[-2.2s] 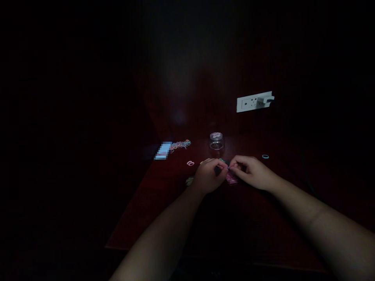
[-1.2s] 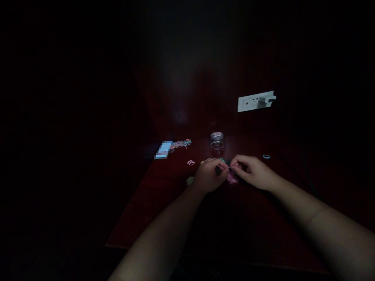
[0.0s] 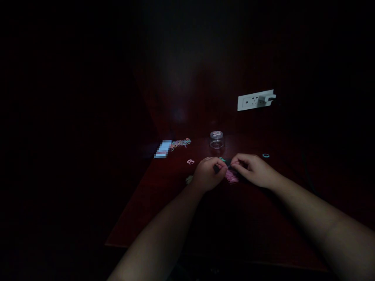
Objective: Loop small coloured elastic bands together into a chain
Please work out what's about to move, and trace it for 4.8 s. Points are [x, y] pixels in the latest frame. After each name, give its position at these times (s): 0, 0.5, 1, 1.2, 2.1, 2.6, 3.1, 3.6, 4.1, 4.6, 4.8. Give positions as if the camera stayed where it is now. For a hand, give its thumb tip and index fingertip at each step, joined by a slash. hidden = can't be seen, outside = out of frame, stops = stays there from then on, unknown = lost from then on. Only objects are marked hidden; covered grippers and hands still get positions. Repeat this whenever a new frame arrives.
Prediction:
small purple elastic band: [229, 166] [230, 166] [229, 165] [229, 164] [229, 168] [232, 165] [255, 163] [258, 166] hidden hidden hidden
left hand: [226, 167]/[226, 168] [227, 169]/[228, 167] [225, 166]/[227, 166] [225, 166]/[226, 167] [226, 170]/[226, 172] [226, 171]/[225, 172] [222, 170]/[222, 172] [221, 169]/[221, 171] [212, 165]/[212, 166] [182, 157]/[183, 153] [187, 153]/[188, 150]
right hand: [232, 165]/[234, 169] [232, 165]/[233, 170] [232, 164]/[233, 170] [232, 165]/[234, 170] [232, 166]/[235, 171] [236, 164]/[238, 169] [257, 163]/[259, 165] [260, 166]/[261, 169] [260, 160]/[260, 163] [241, 166]/[238, 169] [236, 170]/[234, 174]

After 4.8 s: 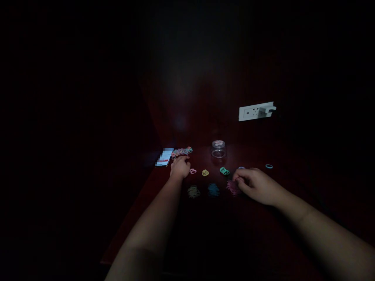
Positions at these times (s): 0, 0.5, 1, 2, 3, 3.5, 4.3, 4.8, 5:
small thin dark elastic band: hidden hidden hidden hidden hidden [190, 159] [195, 155] [228, 175] [230, 177]
left hand: [188, 162]/[189, 159] [185, 160]/[187, 157] [185, 157]/[184, 156] [186, 158]/[185, 158] [189, 158]/[187, 158] [190, 159]/[187, 159] [194, 156]/[195, 157] [226, 173]/[228, 174] [227, 176]/[228, 177]
right hand: [238, 182]/[237, 186] [240, 180]/[236, 182] [239, 180]/[237, 183] [239, 181]/[237, 184] [238, 182]/[237, 186] [237, 182]/[236, 186] [237, 180]/[235, 183] [231, 179]/[233, 180] [231, 179]/[233, 180]

